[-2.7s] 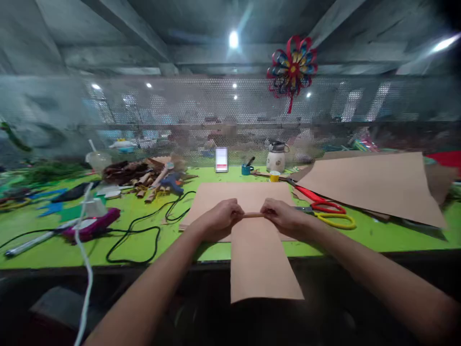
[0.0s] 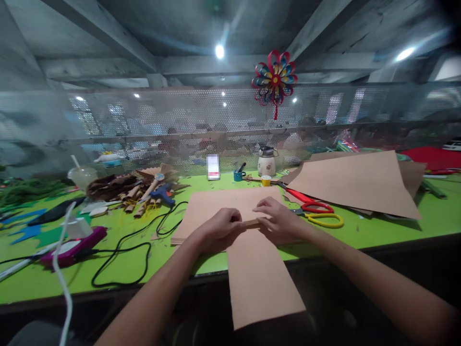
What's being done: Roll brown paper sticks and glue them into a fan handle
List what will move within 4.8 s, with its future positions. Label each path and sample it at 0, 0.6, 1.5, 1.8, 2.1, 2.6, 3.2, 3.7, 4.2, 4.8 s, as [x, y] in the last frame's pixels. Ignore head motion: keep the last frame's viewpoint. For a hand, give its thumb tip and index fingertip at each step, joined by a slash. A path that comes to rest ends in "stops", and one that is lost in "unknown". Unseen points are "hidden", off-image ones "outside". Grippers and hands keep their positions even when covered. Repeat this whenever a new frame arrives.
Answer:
partly rolled brown paper strip: [259, 268] [255, 273] [259, 262] [260, 258] [261, 254] [265, 252] [263, 248] [231, 243] [251, 250] [250, 266]
left hand: [244, 226]/[241, 228] [249, 226]/[247, 229] [247, 220]/[246, 224] [246, 219]/[245, 221] [244, 216]/[239, 223] [243, 213]/[236, 222] [249, 209]/[251, 215] unknown
right hand: [259, 219]/[252, 214] [249, 227]/[252, 232] [249, 209]/[258, 218] [249, 209]/[258, 216] [251, 205]/[259, 213] [256, 198]/[249, 196] [254, 196]/[249, 199] [253, 207]/[251, 211] [258, 203]/[256, 208] [252, 223]/[252, 226]

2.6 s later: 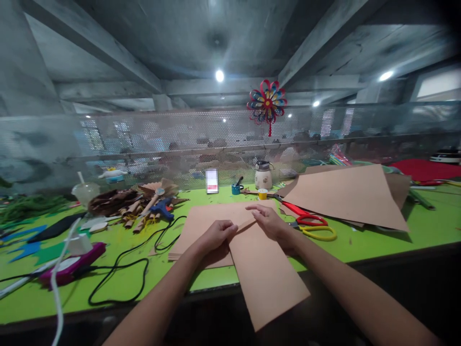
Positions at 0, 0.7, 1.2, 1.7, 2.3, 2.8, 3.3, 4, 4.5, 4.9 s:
partly rolled brown paper strip: [262, 267] [260, 263] [227, 257] [248, 264] [247, 282] [246, 277] [248, 278] [249, 278] [252, 276] [253, 279]
left hand: [240, 227]/[233, 237] [246, 224]/[248, 230] unknown
right hand: [252, 213]/[246, 210] [250, 211]/[246, 213] [248, 222]/[248, 225] [254, 217]/[252, 222] [249, 237]/[249, 241] [247, 238]/[248, 239] [251, 237]/[253, 241] [254, 240]/[256, 241] [258, 242]/[258, 243] [261, 239]/[260, 242]

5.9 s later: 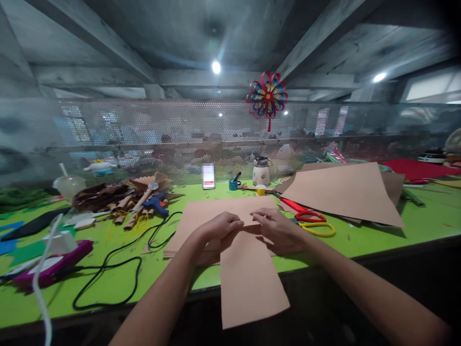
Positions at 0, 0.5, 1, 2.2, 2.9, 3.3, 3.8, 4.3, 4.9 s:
partly rolled brown paper strip: [249, 271] [251, 269] [250, 271] [249, 260] [242, 263] [243, 273] [245, 273] [249, 273] [243, 268]
left hand: [243, 226]/[236, 233] [244, 227]/[237, 234] [248, 226]/[238, 234] [238, 217]/[227, 226] [241, 222]/[241, 227] [243, 227]/[242, 231] [243, 228]/[241, 229] [248, 231]/[244, 233] [241, 227]/[236, 229]
right hand: [255, 219]/[251, 221] [247, 225]/[254, 231] [247, 223]/[255, 230] [253, 220]/[256, 225] [245, 225]/[250, 232] [245, 230]/[254, 237] [249, 228]/[253, 236] [248, 231]/[253, 236] [246, 227]/[252, 233]

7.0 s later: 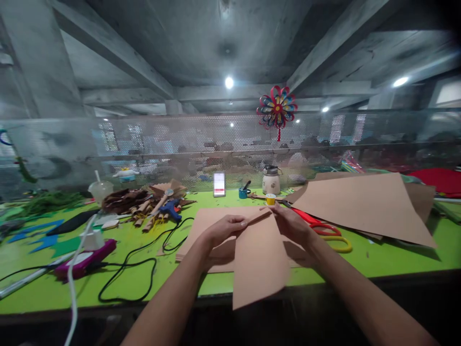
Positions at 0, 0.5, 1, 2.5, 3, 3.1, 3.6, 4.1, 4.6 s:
partly rolled brown paper strip: [259, 254] [237, 241] [252, 276] [260, 276] stops
right hand: [273, 207]/[263, 211] [267, 235]/[268, 241] [268, 236]/[263, 237] [260, 238]/[257, 243] [261, 241]/[260, 243] [261, 241]/[260, 243] [261, 240]/[264, 245] [265, 241]/[266, 244] [270, 244]/[269, 247]

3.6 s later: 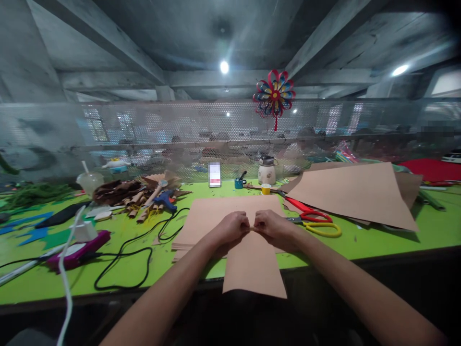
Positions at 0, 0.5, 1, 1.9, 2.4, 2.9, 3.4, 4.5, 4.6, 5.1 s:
left hand: [248, 229]/[248, 233] [244, 229]/[245, 232] [243, 230]/[243, 237] [243, 228]/[241, 232] [241, 227]/[240, 232] [244, 228]/[244, 232] [242, 230]/[243, 237] [248, 226]/[234, 229] [249, 226]/[235, 228] [251, 222]/[239, 230]
right hand: [255, 228]/[258, 233] [259, 229]/[260, 232] [264, 231]/[263, 235] [260, 229]/[262, 234] [259, 228]/[259, 232] [259, 229]/[258, 232] [261, 230]/[259, 234] [261, 229]/[254, 228] [261, 229]/[254, 229] [261, 211]/[265, 227]

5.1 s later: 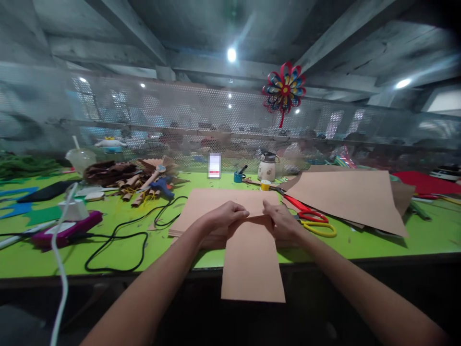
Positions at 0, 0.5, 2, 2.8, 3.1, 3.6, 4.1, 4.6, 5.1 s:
partly rolled brown paper strip: [252, 257] [254, 256] [258, 249] [258, 253] [259, 254] [260, 251] [263, 255] [268, 261] [266, 260]
left hand: [253, 216]/[240, 222] [251, 218]/[238, 223] [254, 215]/[246, 222] [256, 220]/[251, 225] [259, 221]/[252, 226] [255, 215]/[256, 221] [258, 218]/[251, 226] stops
right hand: [263, 206]/[266, 221] [259, 209]/[258, 216] [266, 203]/[265, 215] [264, 206]/[261, 203] [263, 204]/[260, 208] [260, 215]/[257, 208] stops

